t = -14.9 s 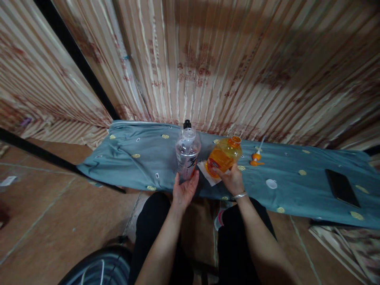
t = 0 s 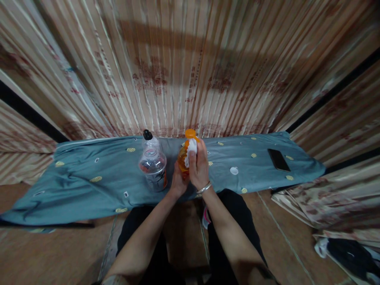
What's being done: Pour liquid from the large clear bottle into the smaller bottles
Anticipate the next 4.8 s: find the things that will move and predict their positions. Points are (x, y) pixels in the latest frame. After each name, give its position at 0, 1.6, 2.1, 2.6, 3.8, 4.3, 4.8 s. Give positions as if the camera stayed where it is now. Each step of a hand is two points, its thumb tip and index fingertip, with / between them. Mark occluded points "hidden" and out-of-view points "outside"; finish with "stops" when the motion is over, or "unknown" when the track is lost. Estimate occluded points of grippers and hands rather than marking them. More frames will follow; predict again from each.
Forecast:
orange soap bottle: (185, 157) (192, 156) (196, 156) (193, 157) stops
orange pump head: (191, 135) (201, 130) (204, 132) (201, 131) (194, 130) (198, 133) (201, 136)
white tissue: (191, 150) (201, 146) (209, 148) (201, 168) hidden (194, 192) (199, 180)
left hand: (193, 172)/(184, 159) (195, 171)/(186, 157) (191, 172)/(186, 161) (183, 168)/(181, 161) (200, 173)/(187, 156) unknown
right hand: (194, 152)/(194, 138) (203, 139)/(195, 142) (208, 141)/(201, 142) (197, 156)/(192, 158) (188, 160)/(185, 163) (192, 178)/(190, 186) (189, 171)/(197, 159)

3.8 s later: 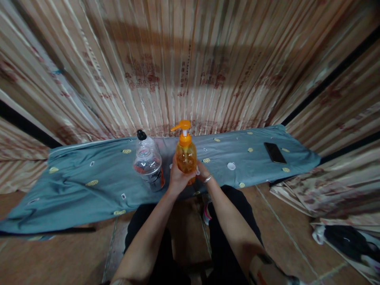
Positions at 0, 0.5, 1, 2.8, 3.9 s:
orange soap bottle: (186, 157) (187, 157) (188, 156) (225, 135) (225, 135)
orange pump head: (184, 128) (188, 131) (191, 133) (236, 112) (236, 117)
white tissue: hidden (192, 190) (196, 178) (237, 143) (173, 198)
right hand: (184, 159)/(182, 162) (189, 176)/(187, 184) (185, 170)/(193, 157) (226, 142)/(224, 131) (175, 202)/(166, 187)

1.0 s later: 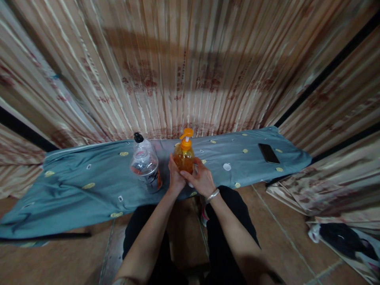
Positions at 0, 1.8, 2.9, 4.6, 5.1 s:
orange soap bottle: (184, 158) (220, 136) (218, 138) stops
orange pump head: (187, 135) (230, 115) stops
white tissue: (192, 179) (232, 145) (171, 200) (185, 177) (185, 177)
left hand: (190, 168)/(173, 153) (222, 157)/(211, 139) unknown
right hand: (182, 171)/(190, 158) (222, 143)/(219, 133) (171, 202)/(163, 188) unknown

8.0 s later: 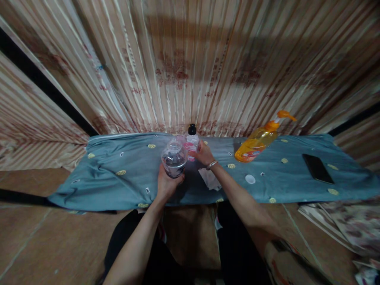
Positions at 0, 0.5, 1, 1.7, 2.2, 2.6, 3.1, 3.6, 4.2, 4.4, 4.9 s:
small clear bottle with pink label: (192, 145) (220, 153) (218, 165) (201, 168) (198, 167) (206, 169) (208, 172) (206, 169) stops
black pump head: (192, 129) (239, 134) (236, 140) (209, 141) (207, 142) (227, 146) (230, 147) (226, 144) stops
left hand: (183, 174)/(171, 162) (181, 178)/(163, 162) (208, 192)/(194, 168) (207, 188)/(194, 176) (203, 188)/(192, 175) (208, 188)/(197, 173) (211, 191)/(201, 176) (209, 188)/(198, 175) (207, 186)/(197, 172) stops
right hand: (185, 151)/(191, 145) (214, 157)/(220, 154) (211, 171)/(213, 163) (206, 166)/(207, 166) (203, 179)/(202, 178) (226, 151)/(220, 147) (221, 149)/(216, 147) (218, 148)/(214, 144) (215, 147)/(215, 146) (215, 148)/(213, 142) (215, 147)/(213, 143)

